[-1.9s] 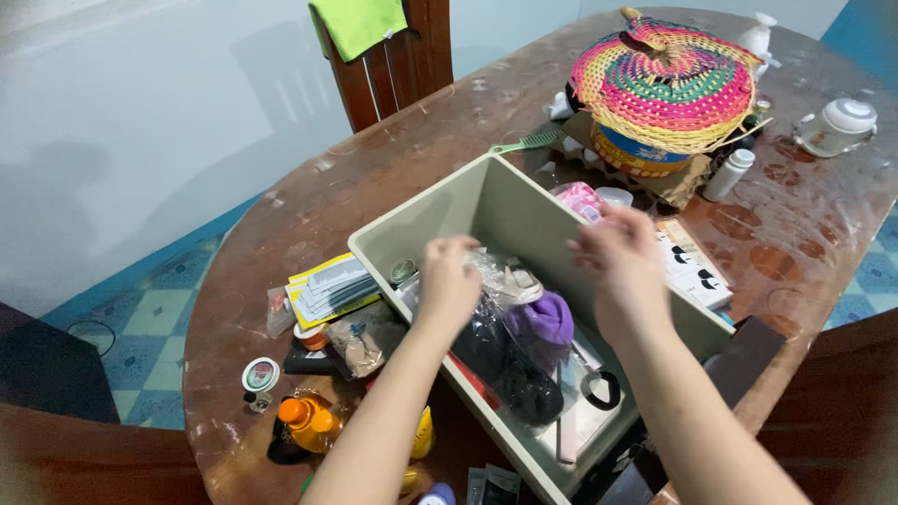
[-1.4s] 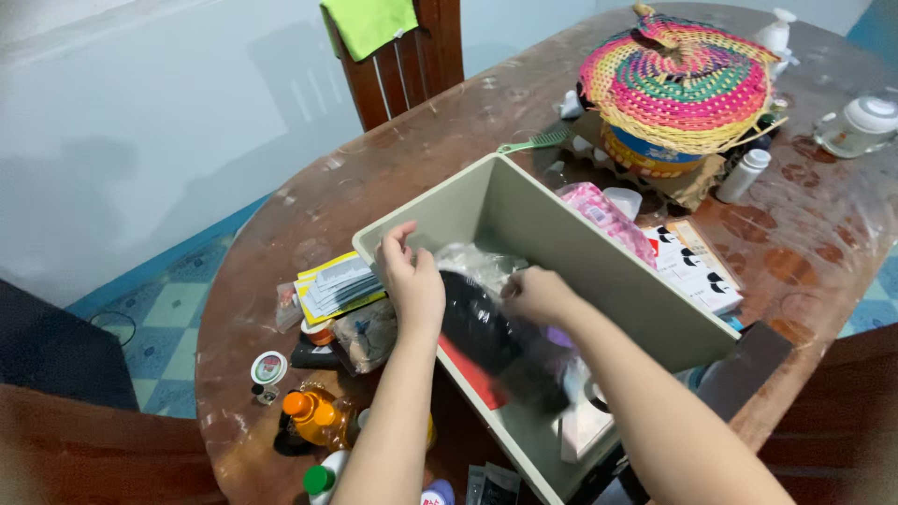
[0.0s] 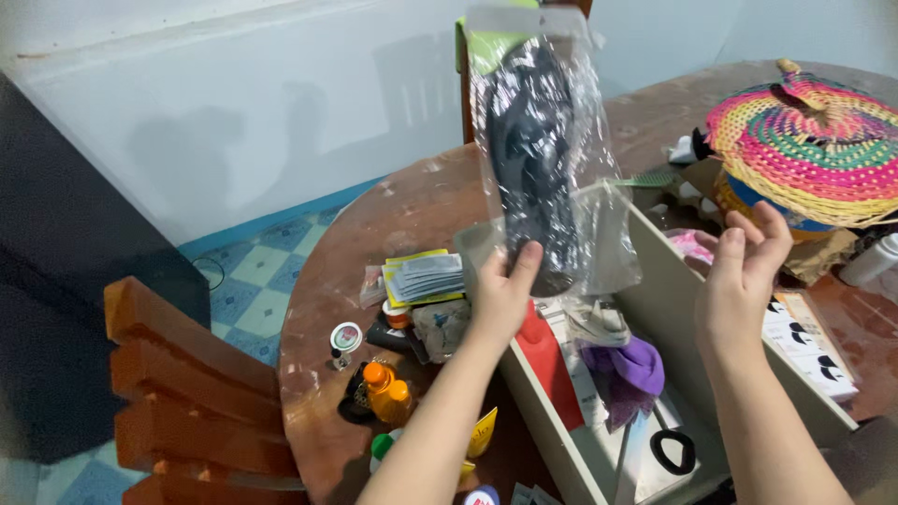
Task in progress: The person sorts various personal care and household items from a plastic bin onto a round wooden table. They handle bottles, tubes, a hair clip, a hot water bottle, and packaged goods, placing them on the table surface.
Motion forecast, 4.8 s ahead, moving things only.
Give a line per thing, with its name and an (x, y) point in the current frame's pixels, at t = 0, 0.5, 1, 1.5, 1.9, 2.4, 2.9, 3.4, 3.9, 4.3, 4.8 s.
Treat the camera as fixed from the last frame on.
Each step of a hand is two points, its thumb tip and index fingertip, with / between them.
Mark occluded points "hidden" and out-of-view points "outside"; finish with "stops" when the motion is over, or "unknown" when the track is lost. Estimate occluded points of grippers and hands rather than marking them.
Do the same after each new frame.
black insoles in clear plastic bag: (533, 166) (361, 261) (376, 336) (448, 248) (680, 154) outside (808, 116) (642, 195) hidden hidden hidden
white charger cable in clear bag: (595, 323) (595, 323) (587, 314) (701, 199) (658, 281) outside (877, 160) (688, 199) hidden hidden hidden
red hot water bottle: (547, 365) (547, 365) (547, 365) (547, 365) (547, 365) (547, 365) (547, 365) (547, 365) (547, 365) (586, 374) (632, 378)
left hand: (535, 246)/(536, 251) (377, 355)/(367, 328) (380, 443)/(357, 400) (460, 374)/(428, 339) (611, 325)/(590, 309) (587, 297)/(578, 295) (581, 320)/(570, 312) (579, 320)/(571, 313) (533, 302)/(522, 291) (521, 304)/(503, 289) (519, 301)/(503, 289)
right hand: (735, 233)/(762, 206) (702, 241)/(729, 213) (614, 354)/(586, 343) (679, 257)/(692, 239) (671, 263)/(656, 244) outside (811, 164)/(815, 152) (665, 200)/(647, 183) (565, 243)/(556, 232) (538, 335)/(526, 291) (581, 348)/(577, 316)

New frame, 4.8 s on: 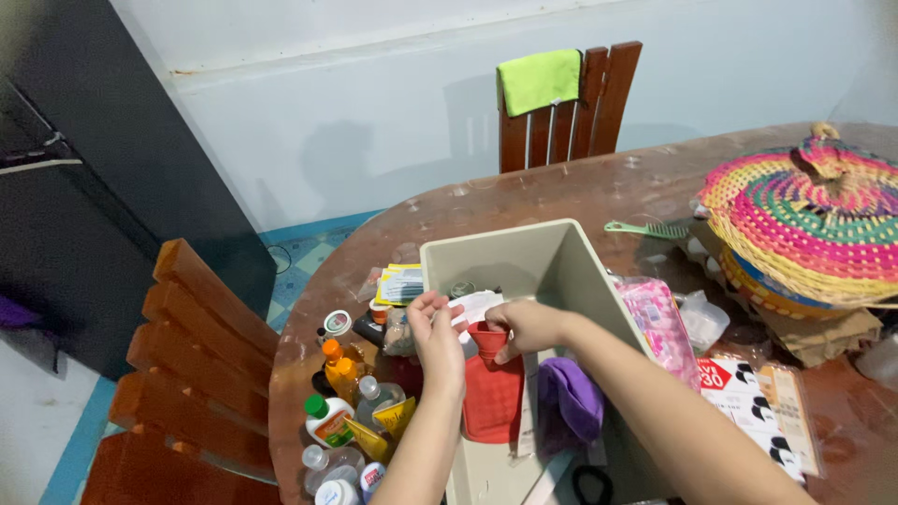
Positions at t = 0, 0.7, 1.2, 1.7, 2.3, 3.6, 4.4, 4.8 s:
red hot water bottle: (491, 386) (526, 301) (524, 307) (510, 313) (639, 185) (650, 276) stops
long pink packet with white back: (529, 414) (529, 414) (529, 414) (529, 414) (529, 414) (529, 414) (507, 339) (548, 305)
left hand: (442, 306)/(435, 294) (515, 322)/(489, 297) (513, 326)/(492, 303) (502, 329)/(490, 301) (485, 315)/(461, 290) (464, 304)/(447, 288) (476, 305)/(470, 294) (516, 333)/(515, 326)
right hand: (503, 364)/(507, 335) (550, 242)/(565, 228) (555, 252)/(570, 239) (544, 335)/(520, 275) (681, 184)/(729, 157) (613, 238)/(629, 207) (540, 284)/(539, 292) (606, 241)/(606, 254)

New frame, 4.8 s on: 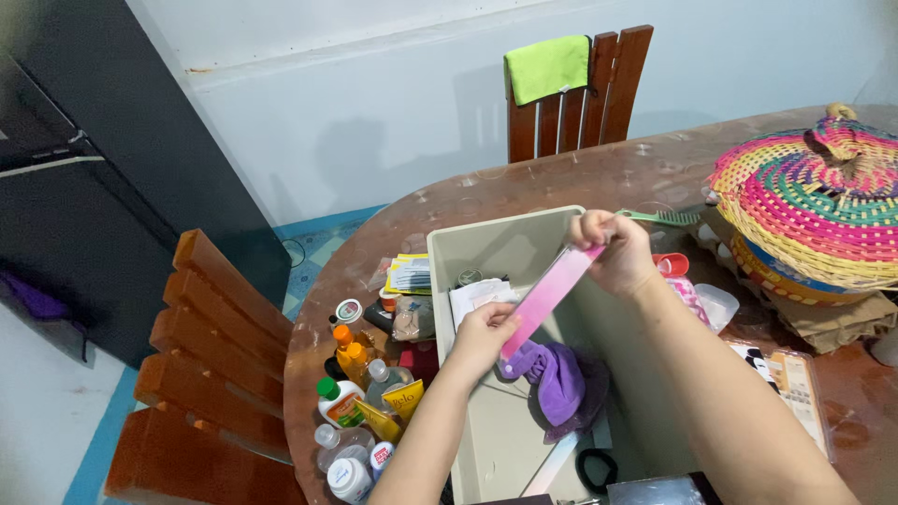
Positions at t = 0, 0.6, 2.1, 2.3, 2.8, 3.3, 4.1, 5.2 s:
long pink packet with white back: (550, 292) (540, 275) (495, 241) (474, 240) (459, 239) (448, 240) (473, 235) (525, 257)
thin metal tool: hidden (505, 398) (505, 398) (505, 398) (506, 336) (507, 265) (513, 258) (530, 260)
left hand: (519, 320)/(519, 313) (515, 313)/(510, 309) (485, 289)/(488, 286) (477, 286)/(476, 283) (470, 284)/(468, 283) (463, 282)/(466, 279) (478, 288)/(474, 267) (494, 307)/(502, 284)
right hand: (606, 226)/(607, 240) (621, 190)/(576, 199) (561, 222)/(552, 226) (509, 337)/(512, 330) (522, 400)/(525, 395) (518, 279)/(517, 284) (522, 263)/(517, 267) (531, 251)/(527, 258)

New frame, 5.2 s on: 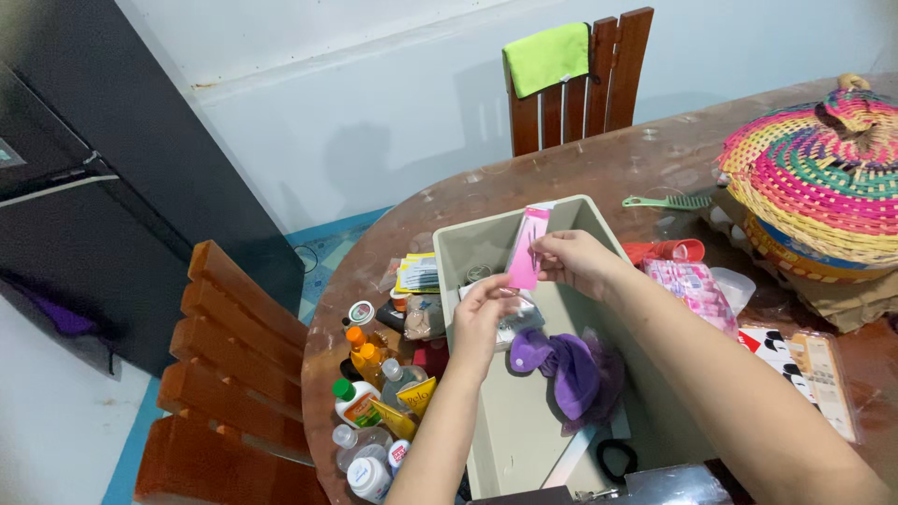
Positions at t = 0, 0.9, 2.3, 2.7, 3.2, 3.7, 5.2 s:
long pink packet with white back: (528, 250) (518, 305) (520, 319) (516, 313) (545, 349) (527, 309) (339, 359)
thin metal tool: (533, 252) (505, 242) hidden hidden hidden hidden hidden
left hand: (502, 301)/(508, 278) (492, 285)/(496, 279) (480, 280)/(488, 276) (476, 278)/(484, 278) (502, 290)/(499, 283) (486, 279)/(473, 268) (390, 360)/(397, 353)
right hand: (536, 244)/(533, 251) (536, 242)/(523, 238) (504, 288)/(501, 280) (505, 306)/(490, 262) (508, 293)/(504, 280) (503, 267)/(492, 257) (561, 370)/(546, 364)

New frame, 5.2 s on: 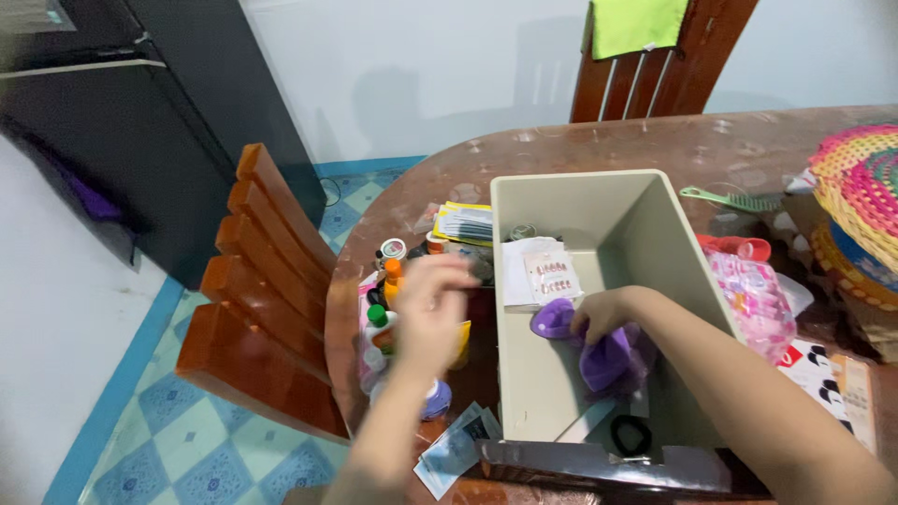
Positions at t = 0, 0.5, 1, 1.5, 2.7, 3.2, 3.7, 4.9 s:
purple cloth: (596, 348) (592, 280) (607, 265) (654, 213) (569, 251) (713, 158) (693, 223) hidden
clear bag with purple contents: (638, 368) (638, 368) (638, 368) (638, 368) (638, 368) (638, 368) (638, 368) (635, 282)
left hand: (452, 292)/(463, 285) (578, 301)/(518, 264) (552, 266)/(564, 260) (617, 241)/(604, 239) (553, 240)/(530, 228) (510, 245)/(498, 237) (512, 242)/(503, 232) (517, 245)/(512, 237)
right hand: (593, 343)/(576, 335) (590, 269)/(569, 244) (600, 234)/(586, 233) (662, 191)/(663, 165) (600, 267)/(581, 227) (730, 171)/(745, 159) (610, 297)/(598, 287) (664, 215)/(661, 216)

